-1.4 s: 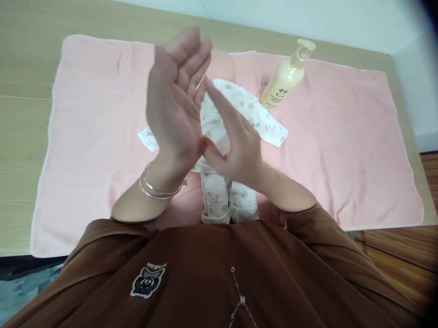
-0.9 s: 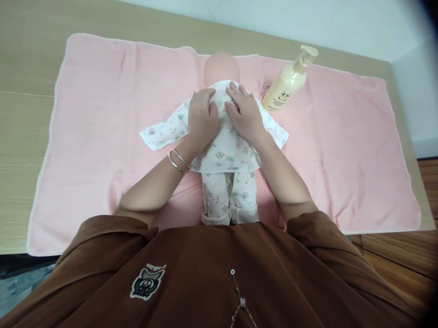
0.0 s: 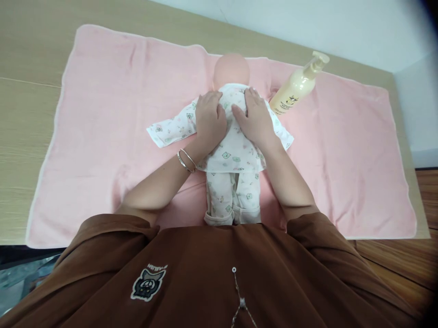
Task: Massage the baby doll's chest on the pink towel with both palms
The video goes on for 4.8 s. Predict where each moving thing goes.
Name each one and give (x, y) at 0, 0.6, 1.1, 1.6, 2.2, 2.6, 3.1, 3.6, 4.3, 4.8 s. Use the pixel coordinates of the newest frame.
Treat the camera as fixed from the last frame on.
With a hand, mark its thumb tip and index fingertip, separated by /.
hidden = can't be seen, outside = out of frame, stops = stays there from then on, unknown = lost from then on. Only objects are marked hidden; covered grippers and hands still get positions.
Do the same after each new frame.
left hand: (222, 103)/(226, 96) (234, 112)/(232, 97) (232, 121)/(228, 102) (234, 115)/(228, 99) (236, 107)/(224, 95) (232, 104)/(220, 98) (231, 98)/(223, 98) (233, 101)/(224, 101) (227, 100)/(222, 102) (226, 101)/(220, 104)
right hand: (234, 107)/(242, 90) (236, 109)/(244, 93) (243, 106)/(241, 104) (241, 100)/(241, 102) (235, 103)/(240, 101) (234, 105)/(238, 103) (232, 105)/(240, 105) (232, 100)/(245, 96) (230, 103)/(239, 98) (230, 111)/(231, 96)

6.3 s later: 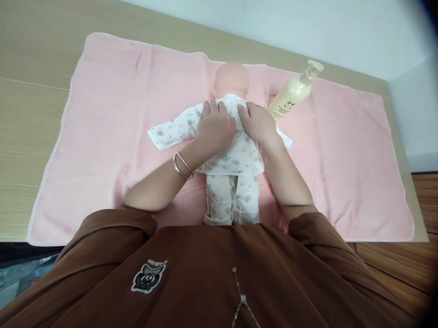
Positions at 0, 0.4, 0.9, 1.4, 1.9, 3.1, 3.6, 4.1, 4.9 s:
left hand: (231, 118)/(223, 103) (230, 117)/(222, 103) (228, 115)/(229, 115) (236, 110)/(228, 104) (231, 115)/(226, 107) (220, 106)/(214, 103) (221, 120)/(229, 115) (241, 99)/(249, 83) (273, 47)/(295, 55)
right hand: (239, 103)/(241, 112) (238, 106)/(239, 115) (235, 112)/(238, 114) (233, 106)/(237, 111) (233, 116)/(240, 105) (236, 115)/(226, 95) (234, 119)/(221, 100) (244, 116)/(229, 89) (296, 89)/(302, 61)

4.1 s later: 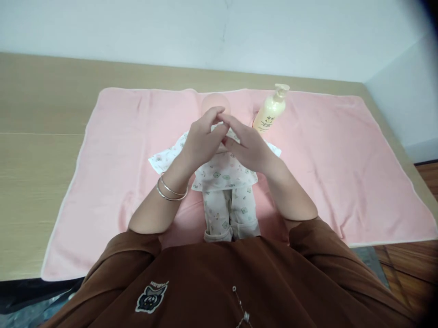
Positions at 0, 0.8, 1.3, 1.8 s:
left hand: (220, 123)/(227, 109) (244, 78)/(265, 80) (215, 89)/(238, 89) (207, 134)/(225, 99)
right hand: (224, 137)/(209, 118) (271, 105)/(272, 83) (275, 104)/(275, 83) (277, 101)/(284, 71)

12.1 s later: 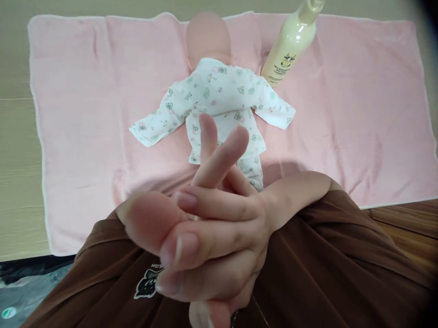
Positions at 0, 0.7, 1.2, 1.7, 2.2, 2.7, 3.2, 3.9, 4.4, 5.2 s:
baby doll in white patterned pajamas: (222, 120) (222, 120) (222, 120) (223, 130) (223, 127) stops

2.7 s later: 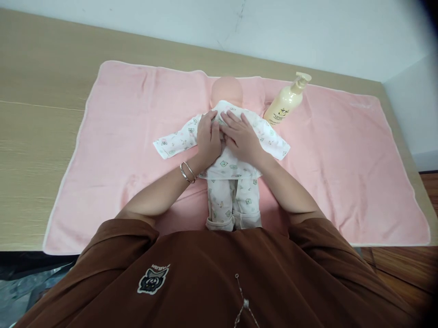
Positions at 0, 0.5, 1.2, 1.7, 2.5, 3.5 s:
left hand: (217, 122)/(218, 113) (227, 118)/(219, 111) (230, 126)/(218, 115) (235, 128)/(224, 115) (232, 123)/(224, 114) (222, 119)/(217, 115)
right hand: (227, 136)/(217, 121) (231, 131)/(238, 117) (233, 119)/(237, 117) (235, 119)/(239, 118) (232, 120)/(236, 118) (230, 123)/(233, 114)

